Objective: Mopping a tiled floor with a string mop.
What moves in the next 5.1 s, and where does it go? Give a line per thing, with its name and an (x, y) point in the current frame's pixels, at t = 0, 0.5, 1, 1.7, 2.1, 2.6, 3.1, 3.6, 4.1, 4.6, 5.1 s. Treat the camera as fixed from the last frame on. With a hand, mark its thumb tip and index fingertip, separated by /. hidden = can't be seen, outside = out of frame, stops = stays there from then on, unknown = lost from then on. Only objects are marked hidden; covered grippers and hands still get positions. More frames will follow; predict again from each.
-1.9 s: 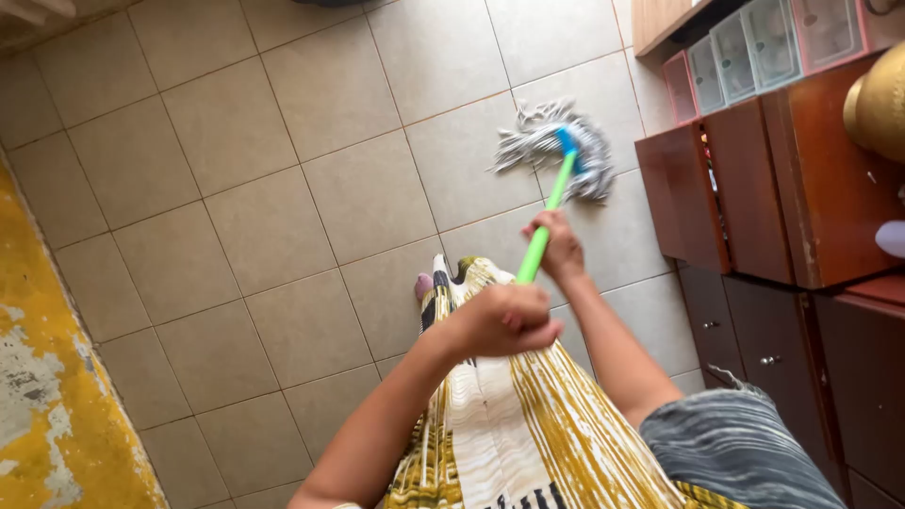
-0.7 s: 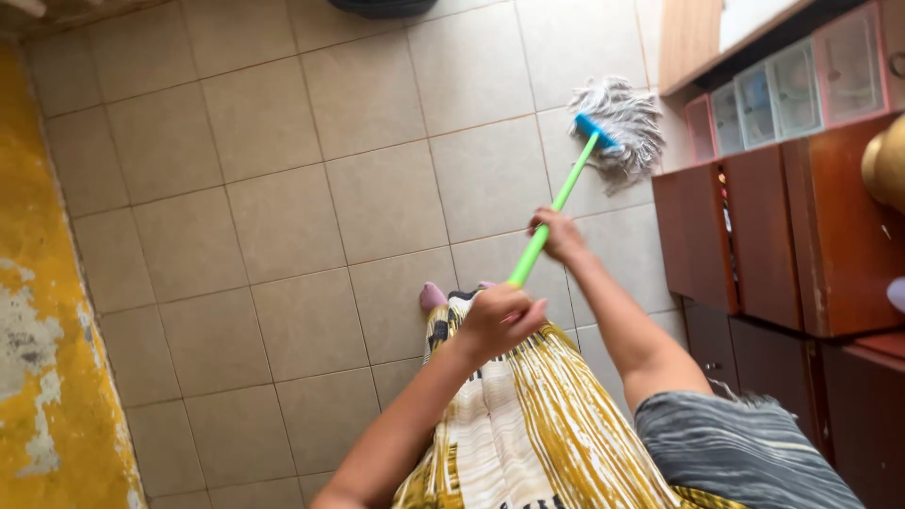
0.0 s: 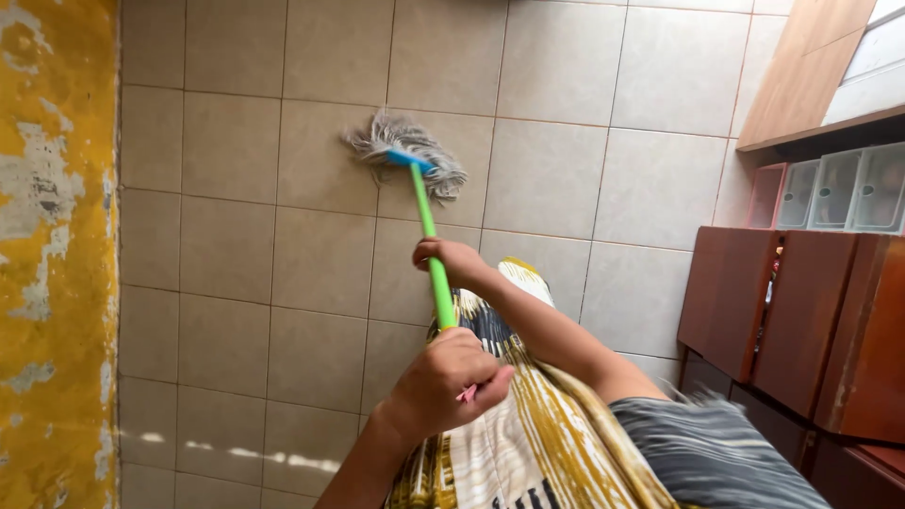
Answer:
string mop with green handle: (424, 206) (654, 242) (445, 235) (580, 203) (537, 183) (406, 154) (630, 136) (530, 103) (487, 64) (681, 110) (463, 99)
left hand: (504, 368)/(475, 384) (595, 337)/(571, 344) (468, 388)/(438, 411) (537, 348)/(499, 345) (467, 304)/(434, 314) (446, 298)/(410, 312) (616, 260)/(580, 255) (510, 209)/(478, 223) (551, 199)/(509, 209) (622, 184)/(593, 189) (486, 191)/(462, 203)
right hand: (423, 269)/(418, 264) (592, 277)/(589, 273) (423, 295)/(420, 295) (546, 249)/(542, 243) (495, 237)/(490, 234) (402, 221)/(399, 220) (588, 195)/(583, 191) (483, 194)/(476, 183) (477, 160)/(470, 154) (617, 170)/(611, 163) (431, 186)/(429, 181)

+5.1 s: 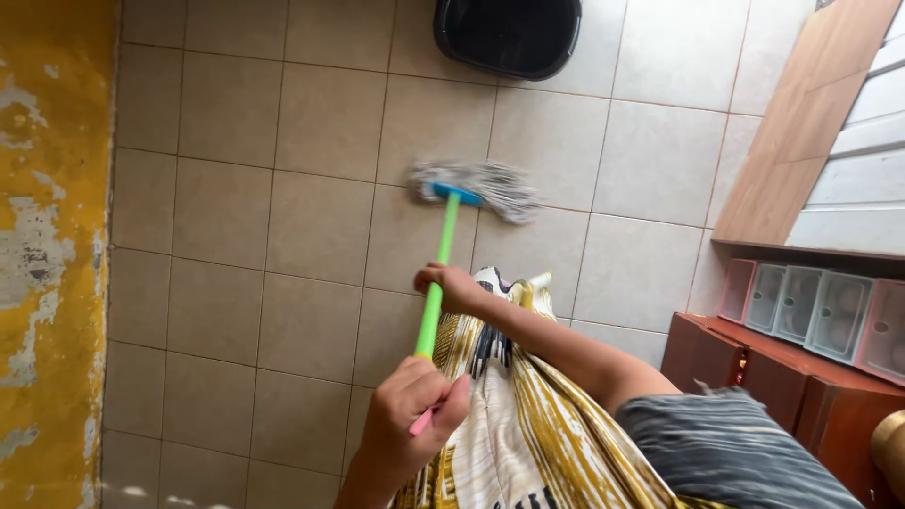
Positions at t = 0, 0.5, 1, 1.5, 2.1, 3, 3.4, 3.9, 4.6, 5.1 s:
string mop with green handle: (448, 232) (506, 191) (515, 184) (338, 133) (635, 149) outside (733, 15) (647, 142) outside outside
left hand: (465, 383)/(441, 400) (502, 370)/(480, 368) (411, 276)/(389, 288) (337, 277)/(307, 286) (568, 255)/(538, 243) (627, 125)/(593, 126) (684, 107)/(650, 110) (630, 117)/(606, 119) outside outside
right hand: (421, 288)/(419, 284) (488, 245)/(482, 241) (471, 224)/(468, 219) (352, 205)/(345, 199) (587, 198)/(587, 189) (580, 97)/(573, 87) (658, 91)/(661, 88) (578, 180)/(587, 171) (497, 25)/(497, 16) outside

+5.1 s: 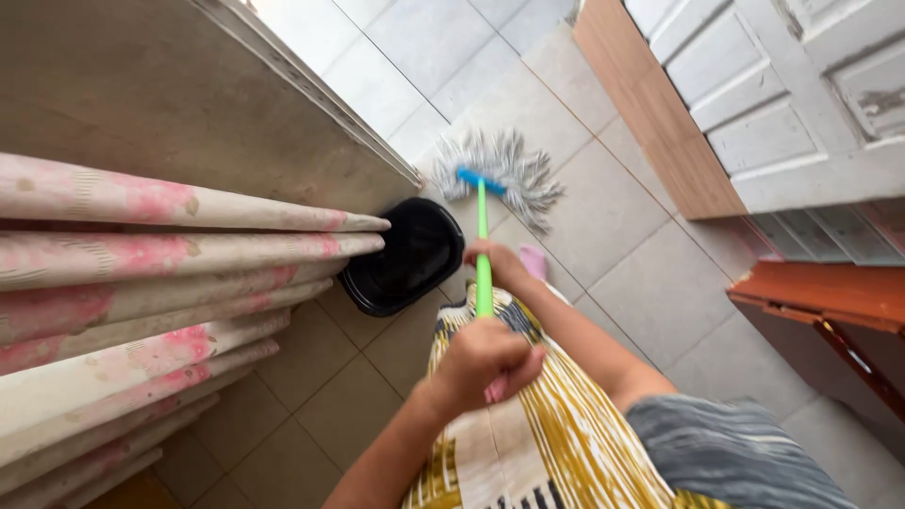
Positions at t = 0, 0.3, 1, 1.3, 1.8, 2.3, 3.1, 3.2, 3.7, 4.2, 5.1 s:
string mop with green handle: (482, 213) (544, 211) (550, 193) (531, 131) (642, 258) (585, 85) (509, 139) (525, 122) (608, 119) (611, 248) (580, 262)
left hand: (543, 353)/(506, 373) (577, 356)/(523, 359) (556, 301)/(513, 314) (571, 260)/(533, 270) (617, 317)/(582, 311) (617, 160)/(579, 175) (615, 209)/(595, 229) (626, 199)/(606, 220) (681, 212)/(644, 233) (582, 305)/(580, 319) (691, 381)/(675, 403)
right hand: (473, 269)/(467, 264) (519, 253)/(519, 260) (507, 243)/(506, 242) (504, 185)/(503, 193) (589, 283)/(591, 278) (545, 146)/(542, 143) (505, 220)/(501, 221) (519, 202)/(516, 203) (587, 188)/(582, 192) (566, 287)/(565, 281) (576, 307)/(570, 307)

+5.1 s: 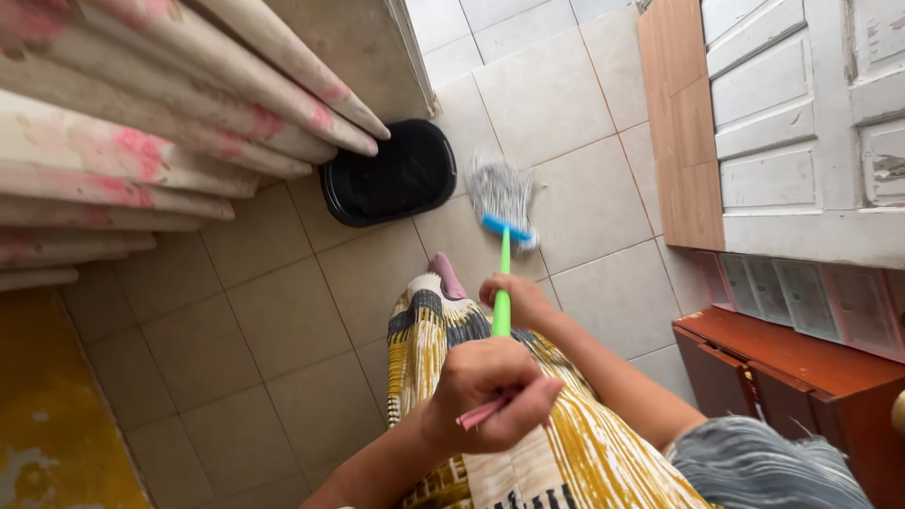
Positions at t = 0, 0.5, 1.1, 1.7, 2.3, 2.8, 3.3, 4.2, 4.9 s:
string mop with green handle: (505, 254) (533, 213) (477, 318) (596, 284) (534, 297) (482, 310) (616, 241) (580, 297) (523, 355)
left hand: (552, 379)/(531, 397) (638, 357)/(598, 381) (629, 479)/(605, 503) outside/(636, 508) (610, 501)/outside (648, 504)/outside (637, 398)/(612, 415) outside outside
right hand: (493, 305)/(487, 303) (520, 254)/(516, 251) (486, 371)/(480, 364) (582, 325)/(572, 323) (516, 351)/(505, 344) (501, 348)/(493, 345) (588, 281)/(582, 282) (575, 331)/(569, 328) (522, 387)/(515, 382)

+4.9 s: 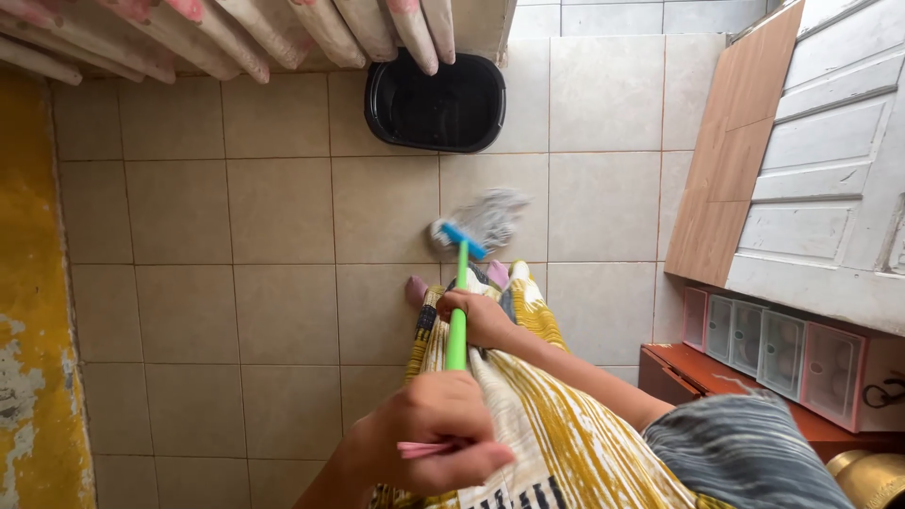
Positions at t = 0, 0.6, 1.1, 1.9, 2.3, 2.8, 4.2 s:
string mop with green handle: (462, 266) (514, 136) (516, 227) (533, 195) (548, 172) (553, 172) (570, 217)
left hand: (503, 452)/(462, 460) (557, 284)/(529, 296) (586, 418)/(538, 413) (585, 332)/(538, 336) (592, 310)/(552, 315) (581, 298)/(542, 303) (613, 341)/(572, 336)
right hand: (449, 321)/(444, 313) (496, 199)/(493, 192) (495, 280)/(502, 277) (502, 244)/(513, 243) (520, 221)/(526, 221) (513, 226)/(526, 225) (533, 252)/(543, 260)

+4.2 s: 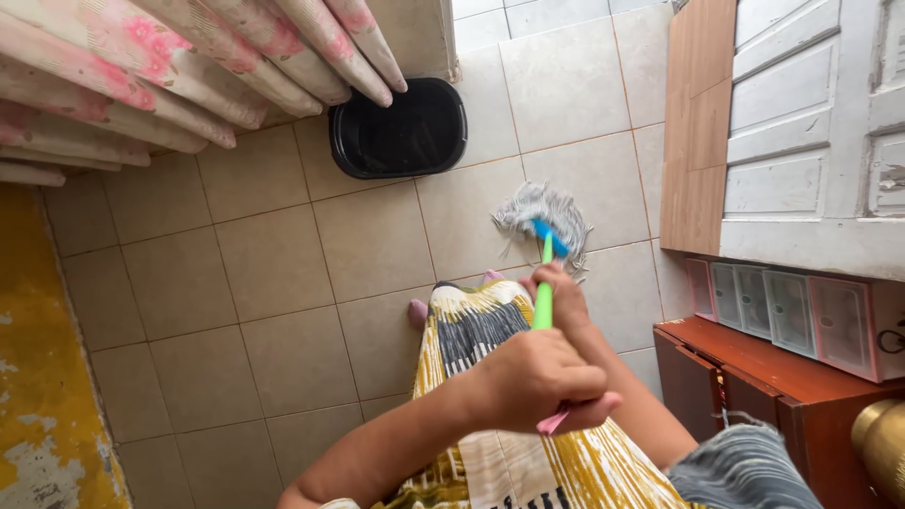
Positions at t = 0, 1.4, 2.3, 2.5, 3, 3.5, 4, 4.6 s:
string mop with green handle: (547, 250) (507, 259) (330, 367) (315, 374) (491, 335) (333, 470) (247, 359) (329, 377)
left hand: (611, 400)/(568, 401) (583, 448)/(551, 453) outside outside (470, 507)/outside outside outside outside
right hand: (523, 280)/(535, 286) (503, 294)/(501, 291) (353, 393)/(348, 391) (347, 394)/(343, 393) (478, 340)/(479, 339) (378, 468)/(374, 463) (320, 364)/(311, 366) (373, 374)/(366, 371)

